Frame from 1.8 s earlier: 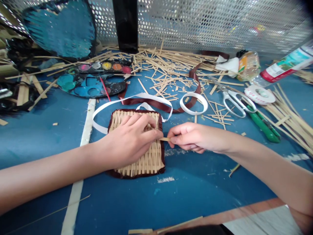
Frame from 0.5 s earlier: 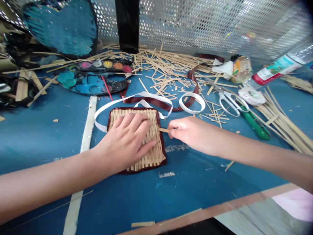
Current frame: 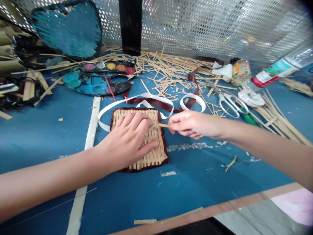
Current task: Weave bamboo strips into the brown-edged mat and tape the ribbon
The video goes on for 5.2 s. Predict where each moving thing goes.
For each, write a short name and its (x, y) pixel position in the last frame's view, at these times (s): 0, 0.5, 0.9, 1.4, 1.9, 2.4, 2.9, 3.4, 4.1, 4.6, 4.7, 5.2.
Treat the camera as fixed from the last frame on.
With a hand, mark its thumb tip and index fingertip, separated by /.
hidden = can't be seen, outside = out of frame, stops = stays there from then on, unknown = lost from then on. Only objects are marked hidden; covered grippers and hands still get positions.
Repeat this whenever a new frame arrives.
brown-edged woven bamboo mat: (139, 140) (138, 140) (138, 140) (138, 140) (139, 133) (146, 90) (139, 95) (137, 95) (136, 97) (139, 100) stops
long flat bamboo strip: (165, 126) (162, 130) (163, 130) (160, 132) (165, 129) (175, 109) (174, 107) (173, 102) (172, 109) (172, 113) (172, 112) (170, 111)
left hand: (157, 142)/(151, 127) (157, 142)/(150, 128) (159, 144)/(149, 129) (159, 144)/(150, 127) (155, 139)/(153, 122) (139, 94)/(138, 82) (141, 113)/(141, 95) (139, 116)/(139, 94) (141, 117)/(137, 92) (143, 117)/(140, 98) (144, 117)/(140, 98) (146, 122)/(140, 100)
right hand: (169, 134)/(173, 136) (169, 132)/(172, 138) (166, 135)/(172, 134) (166, 136)/(171, 138) (167, 133)/(172, 136) (176, 112)/(182, 121) (175, 109)/(182, 117) (178, 106)/(179, 114) (174, 113)/(178, 122) (172, 115)/(181, 123) (171, 114)/(181, 124) (169, 115)/(179, 125)

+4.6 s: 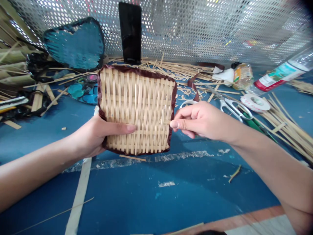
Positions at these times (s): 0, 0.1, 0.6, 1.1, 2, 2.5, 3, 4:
brown-edged woven bamboo mat: (136, 110) (137, 110) (134, 111) (133, 111) (135, 112) (130, 111) (126, 108) (134, 109)
long flat bamboo strip: (168, 123) (169, 122) (167, 120) (168, 121) (168, 120) (166, 115) (173, 120) (172, 119)
left hand: (139, 128)/(138, 107) (140, 127)/(138, 107) (142, 132)/(138, 109) (141, 133)/(139, 109) (139, 128)/(136, 106) (139, 127)/(127, 102) (143, 131)/(135, 106) (139, 124)/(137, 107)
right hand: (169, 124)/(178, 132) (167, 124)/(178, 133) (165, 124)/(177, 134) (167, 122)/(177, 132) (169, 119)/(177, 126) (170, 115)/(179, 126) (171, 120)/(182, 129) (179, 118)/(186, 126)

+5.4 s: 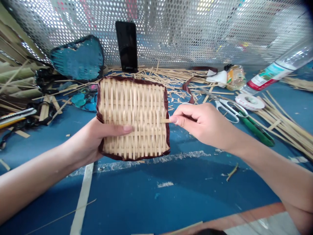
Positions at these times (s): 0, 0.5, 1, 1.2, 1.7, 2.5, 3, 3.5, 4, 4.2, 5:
brown-edged woven bamboo mat: (133, 119) (135, 124) (141, 143) (140, 145) (139, 146) (140, 145) (139, 145) (139, 145) (139, 145) (139, 145) (146, 122)
long flat bamboo strip: (166, 121) (164, 125) (160, 137) (158, 137) (155, 136) (154, 139) (155, 137) (154, 135) (154, 135) (155, 136) (170, 115)
long loose white tape strip: hidden hidden (129, 101) (129, 101) (129, 101) (129, 101) (129, 101) (129, 101) (129, 101) (129, 101) (181, 125)
left hand: (137, 126)/(139, 110) (141, 133)/(139, 117) (140, 135)/(143, 130) (148, 142)/(147, 136) (146, 141)/(144, 138) (145, 140)/(144, 139) (145, 142)/(144, 136) (144, 139)/(144, 138) (142, 140)/(144, 141) (142, 139)/(144, 139) (121, 103)/(123, 91)
right hand: (171, 119)/(176, 127) (167, 127)/(170, 126) (161, 137)/(166, 138) (160, 137)/(168, 138) (160, 135)/(160, 134) (155, 138)/(158, 139) (158, 139)/(156, 137) (161, 133)/(155, 139) (161, 134)/(156, 140) (162, 137)/(157, 136) (172, 118)/(173, 117)

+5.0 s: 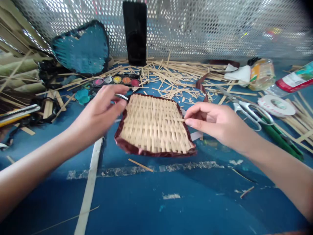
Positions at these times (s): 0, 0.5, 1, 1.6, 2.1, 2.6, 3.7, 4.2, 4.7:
brown-edged woven bamboo mat: (154, 125) (206, 28) hidden hidden hidden (142, 103) (144, 150) stops
long flat bamboo strip: (182, 120) (260, 59) (196, 54) (174, 67) (175, 68) (203, 120) (167, 147) (165, 146) (167, 139)
long loose white tape strip: (197, 136) (188, 119) (163, 113) stops
left hand: (127, 104)/(129, 89) (127, 94)/(152, 82) unknown
right hand: (184, 123)/(184, 122) (252, 56)/(241, 65) (205, 89)/(200, 94) (189, 104)/(181, 111) (191, 109)/(181, 115) (217, 127)/(214, 131) (173, 146)/(179, 154) (169, 148)/(175, 153) (173, 140)/(175, 143)

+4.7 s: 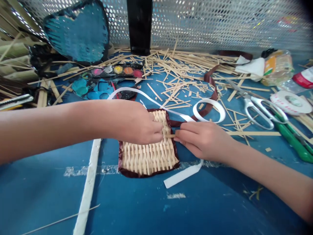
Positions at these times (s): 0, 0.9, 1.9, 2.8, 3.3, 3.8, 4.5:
brown-edged woven bamboo mat: (146, 146) (149, 144) (151, 143) (149, 141) (154, 126) (151, 109) (149, 116)
long flat bamboo strip: (172, 136) (169, 137) (171, 136) (168, 133) (175, 119) (194, 115) (176, 125)
right hand: (179, 137)/(180, 140) (187, 140)/(181, 143) (184, 141)/(183, 146) (173, 134)/(175, 137) (182, 121)/(181, 122) (198, 117)/(201, 125) (180, 126)/(187, 133)

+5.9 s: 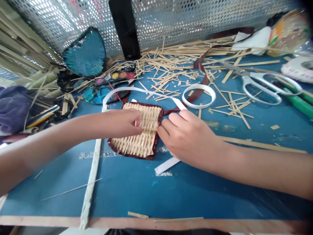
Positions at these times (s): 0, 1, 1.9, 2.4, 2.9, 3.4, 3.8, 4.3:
brown-edged woven bamboo mat: (137, 131) (139, 128) (126, 106) (131, 114) (130, 115) (134, 117) stops
long flat bamboo strip: (155, 130) (157, 125) (156, 110) (160, 115) (156, 117) (160, 120) (160, 124) (162, 118)
left hand: (138, 128)/(133, 129) (140, 128)/(140, 121) (123, 114)/(121, 102) (124, 115)/(131, 111) (127, 121)/(129, 112) (132, 131)/(134, 116) (133, 136)/(135, 117) (130, 129)/(134, 114)
right hand: (167, 131)/(169, 138) (167, 127)/(166, 131) (160, 114)/(167, 117) (162, 117)/(173, 120) (157, 117)/(169, 121) (158, 119)/(181, 125) (156, 124)/(182, 126) (163, 119)/(174, 124)

